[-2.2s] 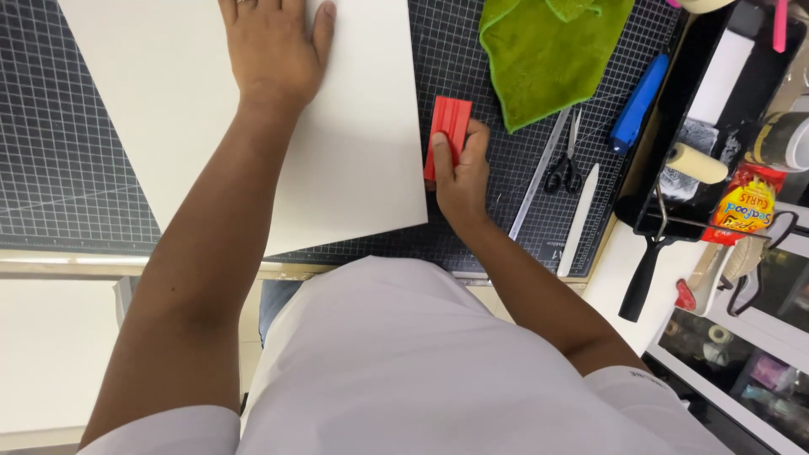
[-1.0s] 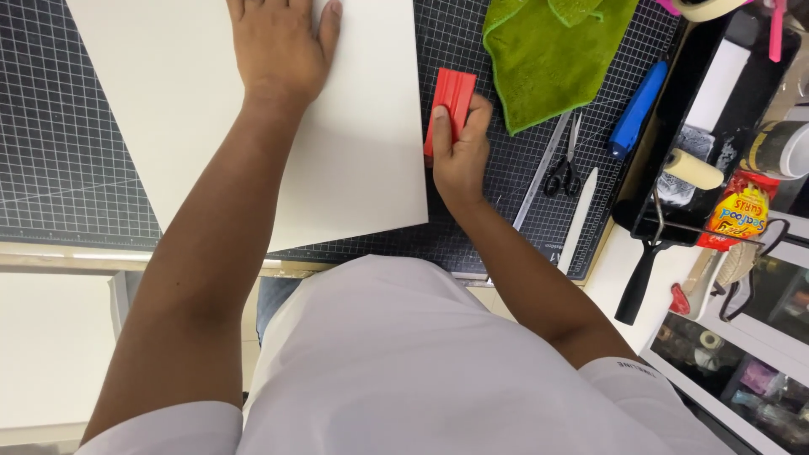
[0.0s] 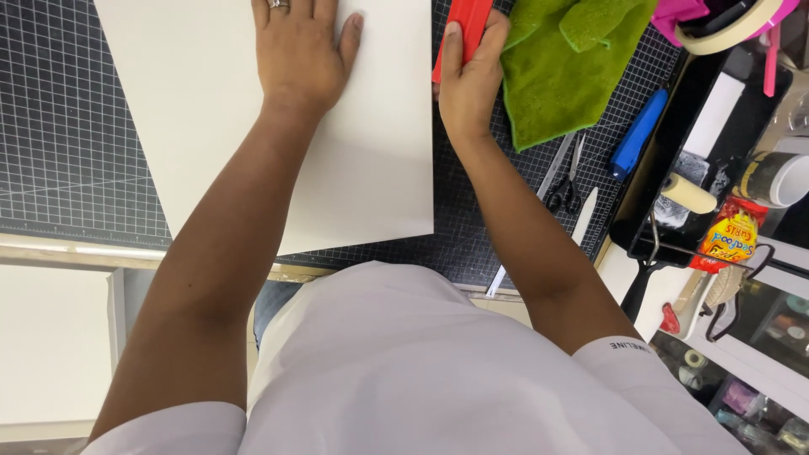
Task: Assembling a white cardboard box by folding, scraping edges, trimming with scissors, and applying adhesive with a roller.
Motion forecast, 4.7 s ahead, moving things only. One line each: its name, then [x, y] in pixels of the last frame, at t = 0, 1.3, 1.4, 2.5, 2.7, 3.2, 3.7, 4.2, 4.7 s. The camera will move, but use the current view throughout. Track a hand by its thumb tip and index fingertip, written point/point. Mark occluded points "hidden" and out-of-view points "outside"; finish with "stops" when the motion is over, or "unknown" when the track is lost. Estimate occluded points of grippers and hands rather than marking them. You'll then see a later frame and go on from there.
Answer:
red plastic scraper: [464, 28] outside outside [438, 83] [439, 56] [444, 146] [445, 194] [440, 183] [445, 241]
square white cardboard panel: [278, 94] [270, 95] [270, 94] [281, 96] [287, 99] [291, 100] [291, 96] [293, 101] [293, 88]
left hand: [355, 12]/outside [357, 12]/outside [357, 13]/outside [387, 97]/[374, 36] [389, 97]/[376, 38] [388, 96]/[375, 37] [388, 100]/[376, 43] [387, 97]/[373, 48] [387, 94]/[371, 44]

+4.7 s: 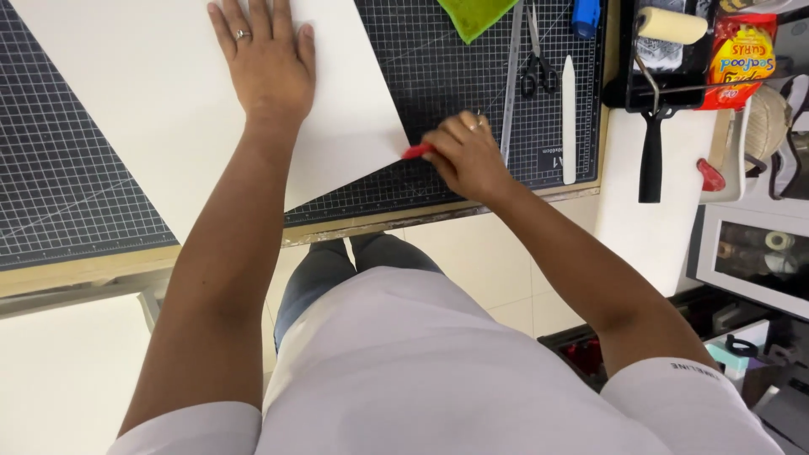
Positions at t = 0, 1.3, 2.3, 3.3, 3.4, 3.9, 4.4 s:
red plastic scraper: [418, 152] outside outside [375, 40] [344, 32] outside outside
square white cardboard panel: [217, 48] [214, 66] [216, 63] [206, 102] [208, 107] [199, 99] [195, 98]
left hand: [305, 21]/outside [318, 42]/outside [317, 43]/outside [149, 50]/outside [208, 7]/outside outside outside
right hand: [423, 144]/[422, 139] outside outside [387, 45]/[379, 33] [357, 27]/[345, 21] outside outside

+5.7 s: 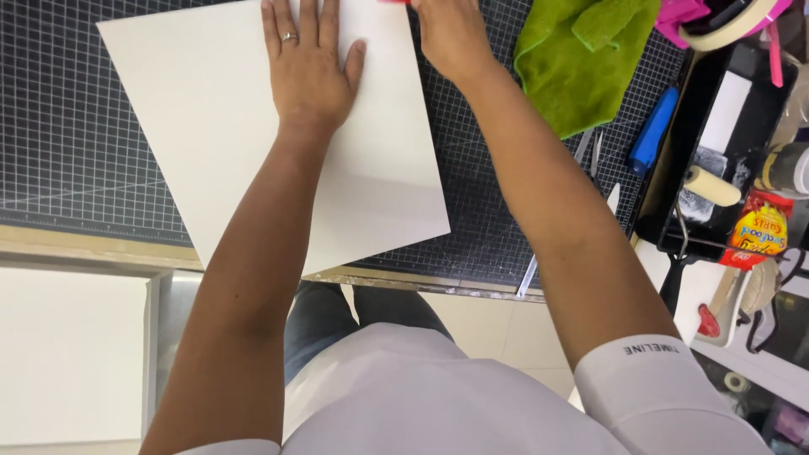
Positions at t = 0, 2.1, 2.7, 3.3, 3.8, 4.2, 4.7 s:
red plastic scraper: [398, 3] hidden [471, 193] [466, 189] [459, 142] [438, 49] [452, 97]
square white cardboard panel: [291, 126] [288, 130] [291, 116] [290, 117] [287, 113] [277, 115] [280, 116]
left hand: [363, 42]/outside [359, 42]/outside [354, 35]/[333, 4] [350, 36]/[335, 13] [349, 37]/[331, 11] [350, 35]/outside [351, 32]/outside

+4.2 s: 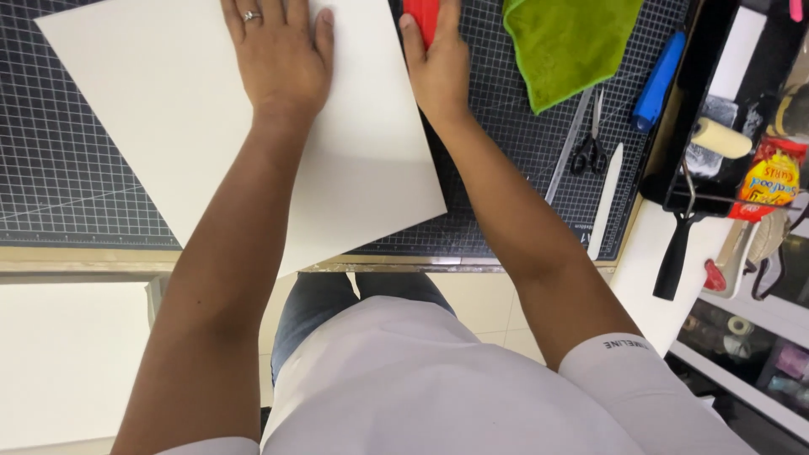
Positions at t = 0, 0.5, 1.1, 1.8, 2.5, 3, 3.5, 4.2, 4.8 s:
red plastic scraper: [422, 15] [442, 70] [424, 3] outside outside [389, 7] [405, 53] [424, 111] [414, 89]
right hand: [410, 20]/outside [426, 70]/[439, 66] [410, 8]/[425, 4] outside outside [401, 9]/[402, 1] unknown

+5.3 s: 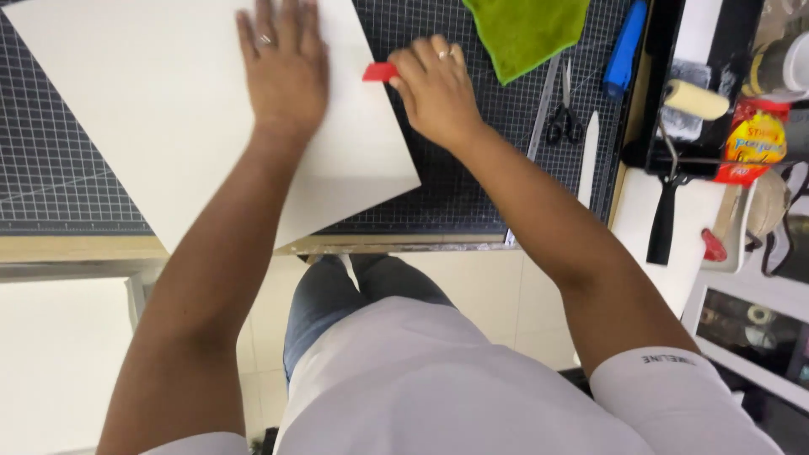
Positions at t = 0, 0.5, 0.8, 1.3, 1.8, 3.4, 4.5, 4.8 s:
red plastic scraper: [382, 72] [408, 158] [414, 170] [434, 172] outside [355, 3] [417, 206] [448, 143]
square white cardboard panel: [235, 95] [234, 105] [238, 108] [232, 102] [223, 101] [228, 104] [246, 96] [250, 105]
left hand: [314, 47]/outside [343, 91]/[327, 42] [344, 92]/[329, 43] [341, 93]/[326, 40] [339, 92]/[323, 35] [339, 93]/[323, 37] [145, 51]/outside [137, 79]/[21, 11]
right hand: [396, 83]/[396, 72] [421, 157]/[420, 150] [425, 174]/[425, 163] [434, 179]/[435, 163] outside [371, 6]/[396, 23] [415, 209]/[422, 193] [447, 167]/[454, 141]

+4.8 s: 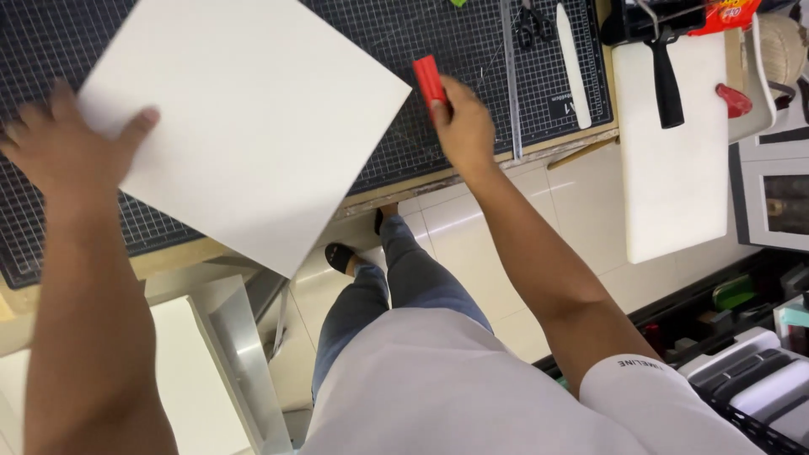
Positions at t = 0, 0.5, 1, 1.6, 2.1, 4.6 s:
red plastic scraper: [430, 83] [411, 86] [411, 96] [416, 81] [448, 69] hidden
square white cardboard panel: [250, 114] [237, 109] [234, 111] [233, 120] [233, 124] hidden
left hand: [155, 113]/[56, 83] [257, 139]/[226, 100] [258, 147]/[224, 106] [254, 150]/[225, 109] [239, 228]/[179, 221] unknown
right hand: [436, 106]/[435, 80] [436, 105]/[423, 82] [405, 111]/[417, 90] [426, 99]/[426, 76] [457, 87]/[457, 71] [188, 152]/[184, 131]

